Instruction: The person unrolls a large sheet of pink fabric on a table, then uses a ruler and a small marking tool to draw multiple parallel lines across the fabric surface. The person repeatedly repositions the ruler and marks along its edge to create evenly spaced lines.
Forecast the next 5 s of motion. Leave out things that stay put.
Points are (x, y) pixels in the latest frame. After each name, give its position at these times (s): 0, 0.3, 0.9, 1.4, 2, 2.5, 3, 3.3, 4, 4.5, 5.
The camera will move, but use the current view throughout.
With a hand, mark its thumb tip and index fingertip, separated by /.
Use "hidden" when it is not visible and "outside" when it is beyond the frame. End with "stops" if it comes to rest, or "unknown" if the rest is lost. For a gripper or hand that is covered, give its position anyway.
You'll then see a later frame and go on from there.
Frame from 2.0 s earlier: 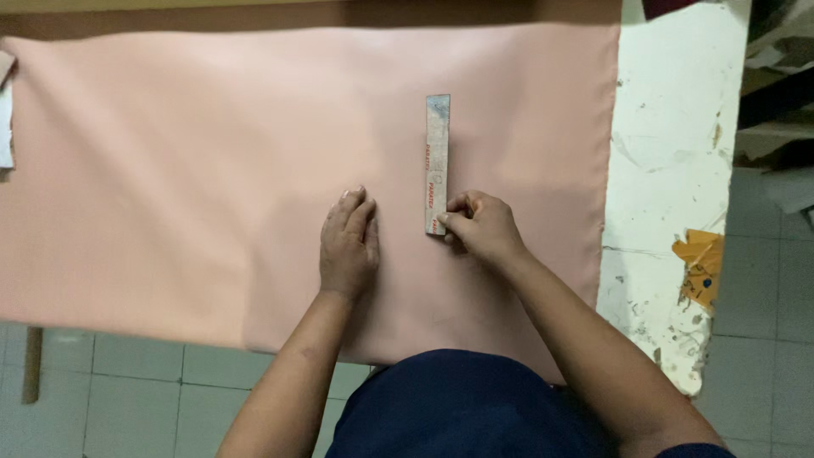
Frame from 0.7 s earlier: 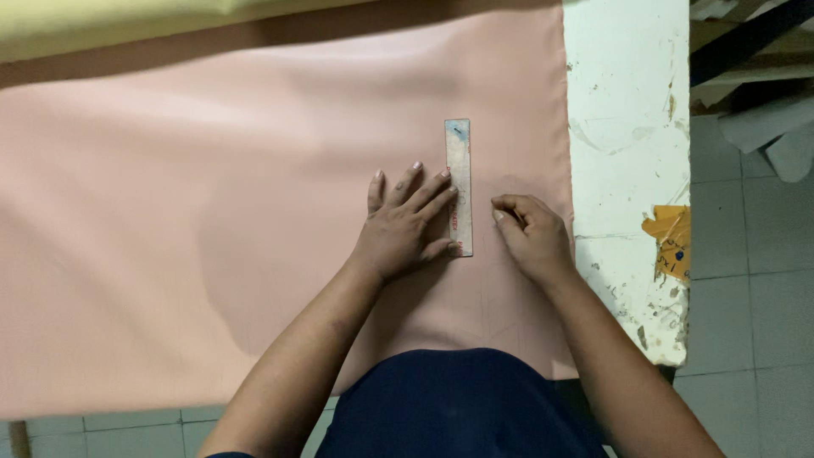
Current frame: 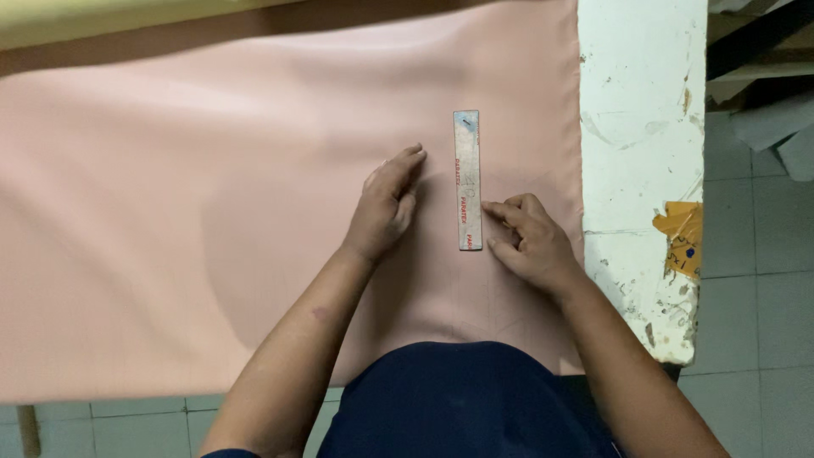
grey ruler strip with red print: (468, 181) (468, 181) (470, 182) (473, 184) (476, 184) (482, 184) (487, 188) (485, 184) (485, 189) (486, 184) (490, 183)
thin gold marking tool: hidden hidden hidden hidden hidden (485, 181) (483, 151) (486, 111) (515, 131) (520, 252) (499, 253)
left hand: (418, 192)/(430, 153) (453, 237)/(458, 181) (461, 241)/(462, 182) (466, 243)/(466, 185) (465, 241)/(472, 195) (490, 246)/(482, 202) (497, 245)/(493, 225) (488, 234)/(485, 227) (481, 239)/(482, 197) (483, 239)/(484, 175) (483, 206)/(487, 177)
right hand: (491, 242)/(486, 205) (487, 254)/(487, 209) (481, 254)/(487, 210) (485, 255)/(488, 213) (493, 243)/(492, 210) (477, 190)/(477, 187) (476, 159)/(478, 155) (479, 118)/(478, 112) (506, 131)/(509, 127) (522, 257)/(517, 252) (501, 260)/(495, 251)

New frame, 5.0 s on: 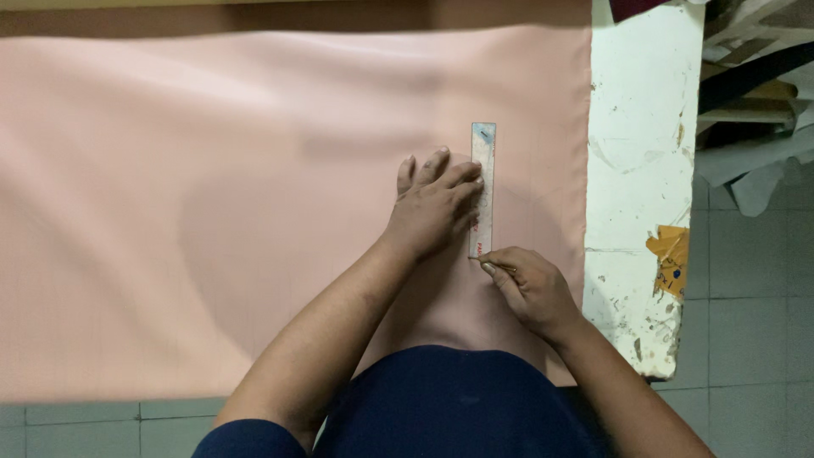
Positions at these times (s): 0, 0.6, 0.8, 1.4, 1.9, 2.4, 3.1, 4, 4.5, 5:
grey ruler strip with red print: (482, 191) (479, 192) (466, 190) (444, 192) (446, 192) (450, 192) (457, 189) (465, 189) stops
thin gold marking tool: (488, 261) (521, 216) (512, 218) (491, 235) (497, 235) (508, 270) (471, 261) (524, 187) (462, 224) (467, 131)
left hand: (473, 213)/(479, 184) (461, 246)/(467, 178) (451, 257)/(456, 183) (432, 262)/(438, 190) (434, 262)/(441, 199) (439, 257)/(444, 202) (445, 244)/(451, 203) (474, 234)/(466, 204) (498, 270)/(502, 229) (484, 246)/(472, 224)
right hand: (491, 268)/(484, 259) (513, 224)/(502, 219) (503, 224)/(491, 216) (479, 240)/(461, 227) (484, 241)/(470, 229) (518, 241)/(507, 264) (480, 271)/(472, 264) (515, 188)/(516, 181) (459, 230)/(461, 226) (462, 136)/(467, 133)

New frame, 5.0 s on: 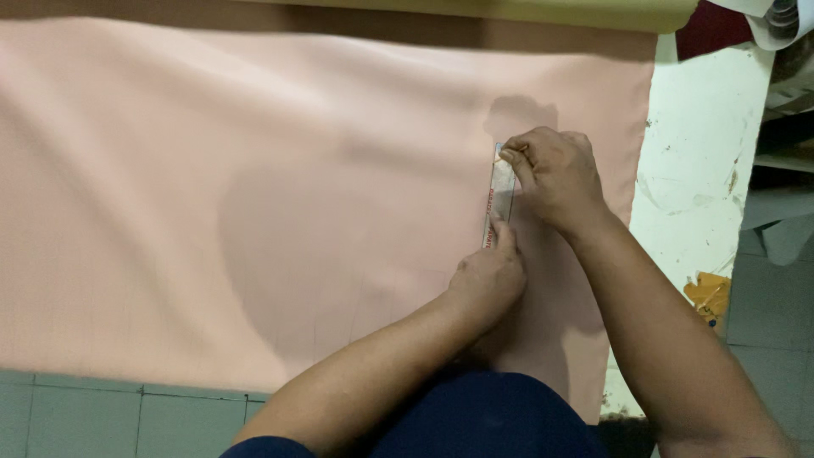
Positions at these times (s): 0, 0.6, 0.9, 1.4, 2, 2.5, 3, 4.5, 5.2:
grey ruler strip with red print: (500, 207) (496, 208) (494, 210) (467, 205) (466, 206) (466, 206) (470, 203) (476, 199) (475, 198)
thin gold marking tool: (510, 150) (549, 137) (539, 215) (514, 224) (515, 230) (508, 243) (498, 271) (461, 249) (485, 121)
left hand: (509, 267)/(499, 242) (496, 250)/(491, 236) (474, 252)/(481, 195) (453, 250)/(461, 194) (451, 246)/(460, 197) (451, 245)/(458, 198) (456, 253)/(463, 197) (493, 299)/(500, 267) (497, 242)/(466, 195)
right hand: (504, 154)/(510, 152) (538, 138)/(540, 139) (527, 220)/(517, 223) (509, 227)/(492, 227) (505, 234)/(491, 230) (497, 248)/(481, 235) (493, 266)/(483, 259) (456, 259)/(455, 258) (481, 126)/(481, 127)

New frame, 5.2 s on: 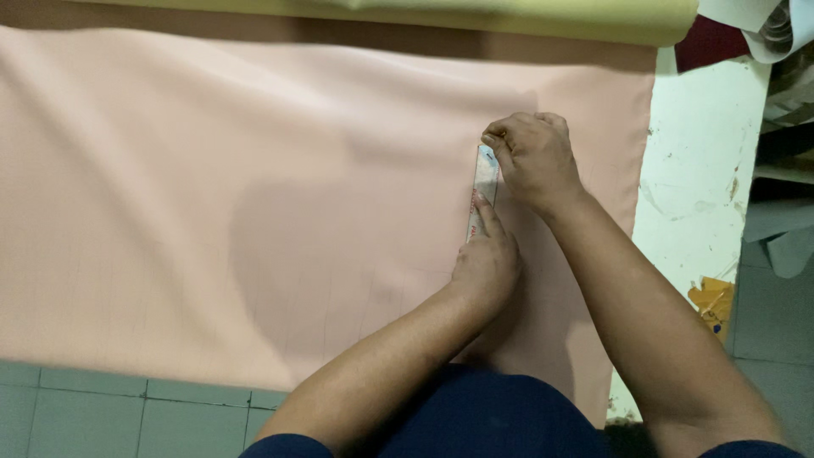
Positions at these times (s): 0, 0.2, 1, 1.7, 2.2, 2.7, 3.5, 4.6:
grey ruler strip with red print: (482, 207) (482, 208) (463, 199) (455, 204) stops
thin gold marking tool: (492, 134) (496, 138) (506, 212) (498, 222) (499, 227) hidden hidden (462, 275)
left hand: (504, 250)/(473, 205) (501, 247)/(475, 204) (445, 245)/(452, 189) (435, 255)/(443, 195) (437, 253)/(444, 192) (435, 252)/(443, 193) (437, 254)/(443, 196) (443, 252)/(453, 207)
right hand: (489, 138)/(489, 139) (490, 140)/(493, 141) (497, 216)/(488, 213) (487, 225)/(476, 225) (485, 229)/(475, 226) (469, 262)/(459, 236) (472, 263)/(462, 237) (467, 284)/(458, 276)

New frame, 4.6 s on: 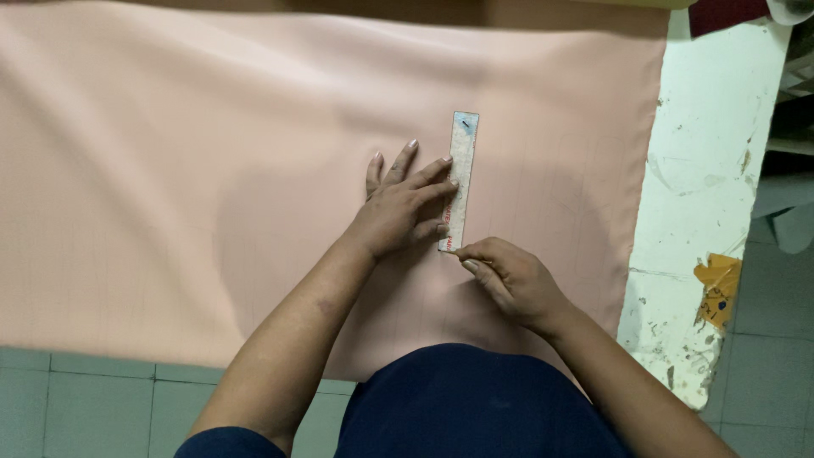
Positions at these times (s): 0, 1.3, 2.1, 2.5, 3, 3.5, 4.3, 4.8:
grey ruler strip with red print: (458, 182) (468, 180) (466, 179) (466, 179) (462, 183) (436, 179) stops
thin gold marking tool: (464, 256) (455, 183) (492, 99) (501, 103) (510, 176) (478, 196) stops
left hand: (444, 233)/(454, 186) (496, 245)/(492, 230) (481, 199)/(475, 183) (476, 199)/(473, 193) (445, 213)/(447, 163) (423, 222)/(425, 162) stops
right hand: (469, 265)/(460, 257) (452, 187)/(457, 185) (485, 100)/(492, 101) (497, 103)/(503, 102) (499, 185)/(487, 188) (470, 202)/(454, 194) stops

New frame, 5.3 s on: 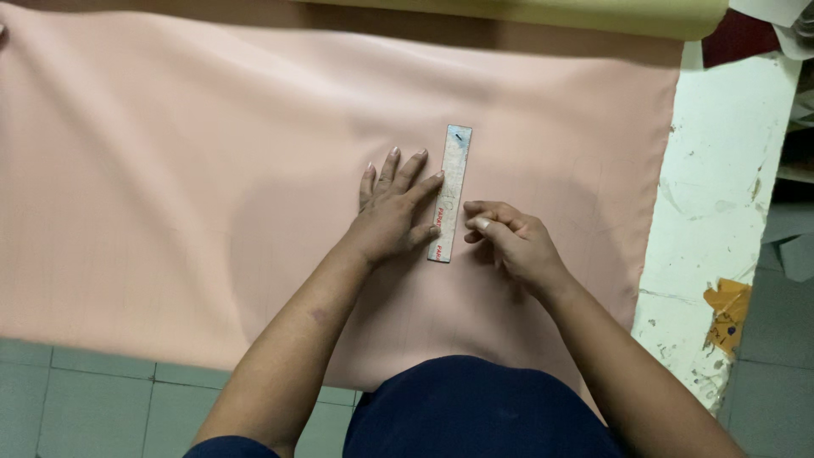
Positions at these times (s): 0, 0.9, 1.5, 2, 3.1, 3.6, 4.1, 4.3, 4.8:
grey ruler strip with red print: (450, 193) (457, 193) (458, 189) (459, 188) (456, 190) (454, 211) (444, 176) (430, 176) (429, 183)
thin gold marking tool: (491, 219) (457, 266) (477, 212) (436, 232) (491, 98) (486, 148) (481, 192) (464, 199) hidden
left hand: (436, 236)/(441, 178) (446, 234)/(449, 177) (480, 230)/(473, 199) (482, 260)/(490, 233) (475, 215)/(461, 185) (421, 236)/(419, 213) (422, 217)/(412, 168) (418, 219)/(418, 168) (413, 227)/(417, 174)
right hand: (481, 220)/(465, 210) (459, 279)/(451, 269) (479, 219)/(476, 209) (435, 240)/(435, 237) (483, 104)/(490, 105) (486, 210)/(492, 183) (458, 203)/(464, 194) (443, 208)/(446, 203) (436, 219)/(439, 190)

